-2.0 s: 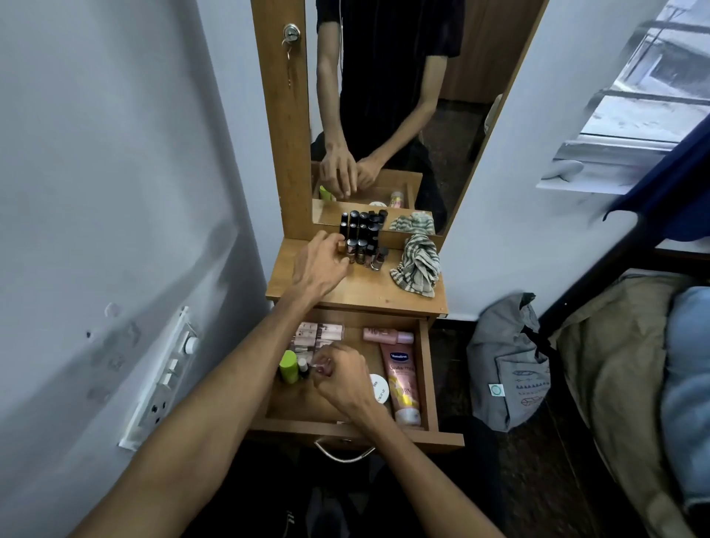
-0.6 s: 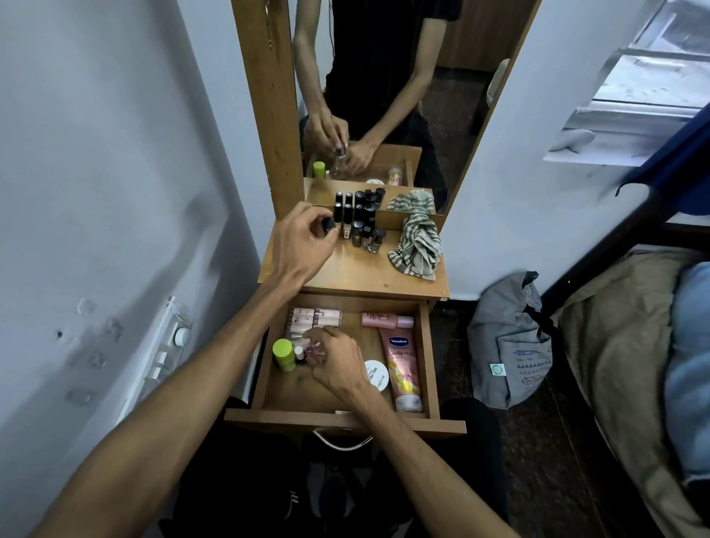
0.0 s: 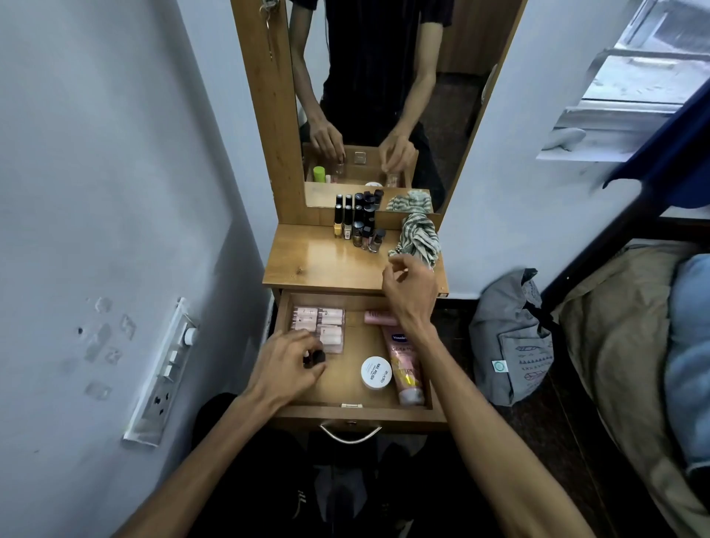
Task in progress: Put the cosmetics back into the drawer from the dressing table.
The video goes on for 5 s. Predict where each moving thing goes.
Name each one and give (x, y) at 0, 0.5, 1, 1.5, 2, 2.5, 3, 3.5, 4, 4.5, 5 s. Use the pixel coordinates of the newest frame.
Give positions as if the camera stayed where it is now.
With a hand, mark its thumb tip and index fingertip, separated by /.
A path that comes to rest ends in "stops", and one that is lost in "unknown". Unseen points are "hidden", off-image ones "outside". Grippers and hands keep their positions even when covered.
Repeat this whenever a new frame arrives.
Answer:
clear nail polish bottle with black cap: (316, 358) (320, 373) (309, 371) (313, 364) stops
dark nail polish bottle with black cap: (376, 242) (376, 237) (348, 310) (323, 353) stops
small pinkish nail polish bottle with black cap: (366, 238) (366, 238) (366, 238) (366, 238) (366, 238) (369, 231) (367, 236) (379, 245) (362, 307) (347, 353) (335, 352)
brown nail polish bottle with black cap: (357, 235) (357, 235) (357, 235) (357, 235) (357, 235) (357, 235) (357, 235) (358, 232) (345, 283) (326, 363) (323, 365)
left hand: (323, 368)/(321, 357) (318, 387)/(317, 379) (312, 386)/(310, 375) (312, 375)/(313, 356) (311, 380)/(313, 361) (328, 336)/(325, 327) (345, 234)/(351, 208) (362, 231)/(355, 222) (354, 288)/(344, 280) (333, 373)/(328, 360) (329, 375)/(324, 359)
right hand: (391, 266)/(391, 259) (375, 236)/(381, 230) (347, 314)/(347, 311) (325, 360)/(322, 349) (344, 326)/(339, 311) (365, 228)/(374, 219) (360, 232)/(366, 230) (376, 243)/(377, 236) (364, 305)/(363, 294) (347, 355)/(341, 341) (339, 357)/(332, 344)

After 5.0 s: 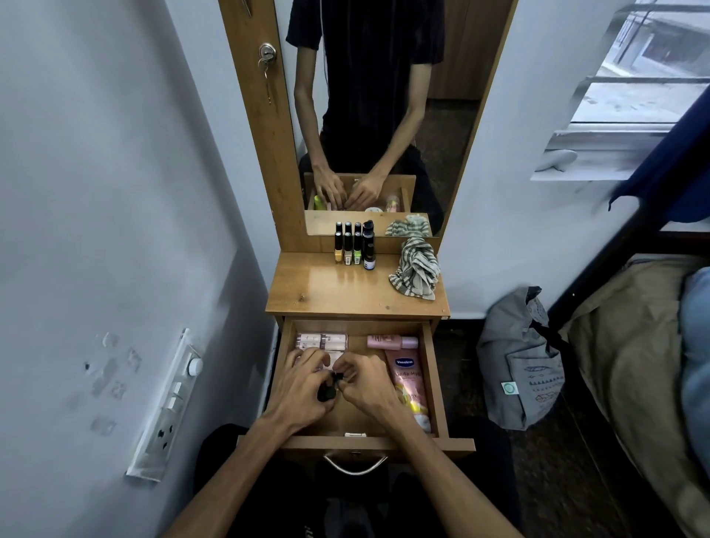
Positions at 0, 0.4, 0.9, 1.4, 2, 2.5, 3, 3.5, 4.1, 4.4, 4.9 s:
lavender nail polish bottle: (369, 258) (369, 258) (369, 258) (370, 251) (369, 289) (364, 353) (357, 388) (346, 395) (342, 393) stops
yellow nail polish bottle: (338, 251) (338, 251) (338, 251) (338, 251) (336, 244) (333, 280) (320, 391) (293, 398) (294, 398) (293, 398) (298, 401)
left hand: (332, 402)/(327, 386) (332, 403)/(329, 382) (333, 312)/(328, 306) (335, 242)/(331, 227) (338, 238)/(337, 229) (332, 274)/(327, 268) (317, 384)/(315, 376) (294, 403)/(290, 396) (300, 394)/(294, 383) (305, 397)/(295, 381) (329, 319)/(327, 317)
right hand: (342, 383)/(335, 370) (347, 384)/(336, 363) (370, 278)/(370, 276) (367, 246)/(374, 245) (373, 278)/(375, 278) (364, 343)/(368, 343) (353, 376)/(359, 376) (341, 390)/(344, 389) (339, 396)/(340, 388) (347, 394)/(345, 384) (367, 320)/(364, 317)

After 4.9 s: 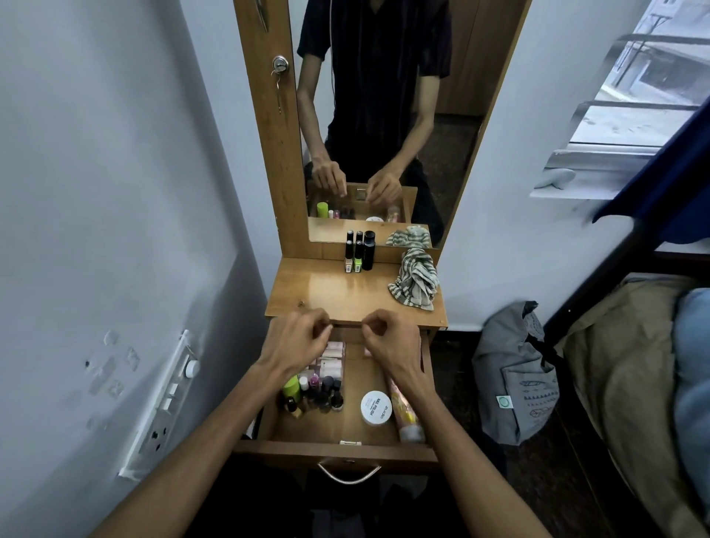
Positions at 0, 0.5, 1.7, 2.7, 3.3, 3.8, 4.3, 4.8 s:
pale cream nail polish bottle: (348, 261) (349, 260) (334, 306) (312, 421) (313, 414) (311, 409) (313, 416) (313, 416)
lime green nail polish bottle: (357, 261) (357, 261) (356, 302) (331, 421) stops
left hand: (329, 326)/(326, 323) (342, 244)/(345, 225) (334, 296)/(328, 292) (317, 416)/(308, 409) (319, 414)/(310, 401) (321, 409)/(309, 394) (335, 313)/(338, 311) (333, 305)/(334, 303)
right hand: (366, 328)/(363, 325) (360, 248)/(361, 234) (356, 282)/(358, 282) (337, 414)/(329, 413) (332, 416)/(324, 410) (334, 407)/(325, 394) (370, 270)/(375, 269) (366, 243)/(375, 248)

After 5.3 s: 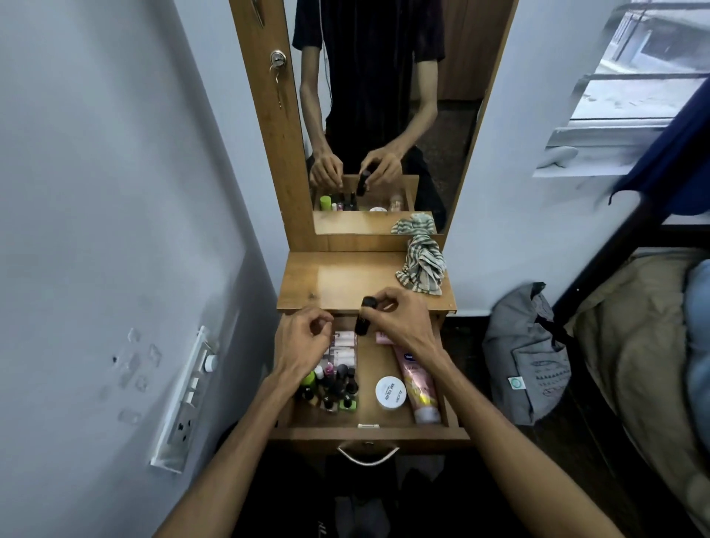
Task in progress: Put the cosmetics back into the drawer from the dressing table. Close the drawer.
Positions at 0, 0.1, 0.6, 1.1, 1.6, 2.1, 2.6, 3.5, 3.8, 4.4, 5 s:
tall black cosmetic bottle: (365, 316) (363, 346) (312, 416) (300, 418) (300, 427) (295, 428) (307, 451) (307, 451) (307, 451) (307, 451) hidden
wooden drawer with metal handle: (366, 379) (366, 379) (366, 379) (366, 379) (366, 379) (366, 379) (366, 379) (367, 377) (367, 358) (367, 338) (366, 329)
left hand: (326, 326)/(332, 320) (320, 336)/(327, 329) (288, 367)/(298, 363) (284, 383)/(289, 382) (283, 391)/(288, 390) (284, 394)/(290, 393) (289, 412)/(293, 407) (300, 445)/(299, 413) (297, 419)/(293, 398) (312, 374)/(305, 357) (347, 364)/(323, 320)
right hand: (362, 309)/(368, 307) (361, 338)/(367, 334) (317, 407)/(319, 392) (314, 408)/(314, 398) (314, 413)/(319, 403) (307, 415)/(319, 399) (376, 401)/(372, 401) (395, 434)/(399, 422) (398, 408)/(405, 395) (394, 360)/(399, 357) (363, 359)/(389, 319)

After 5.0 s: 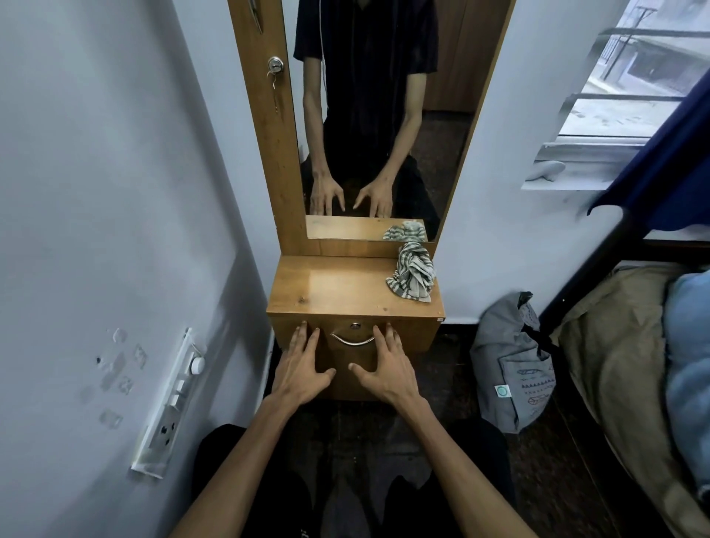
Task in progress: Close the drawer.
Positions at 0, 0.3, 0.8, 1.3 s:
left hand: (335, 368)/(313, 324) (338, 365)/(313, 321) (336, 362)/(309, 318) (339, 360)/(342, 353)
right hand: (351, 363)/(378, 324) (345, 360)/(376, 320) (344, 362)/(375, 322) (371, 345)/(372, 338)

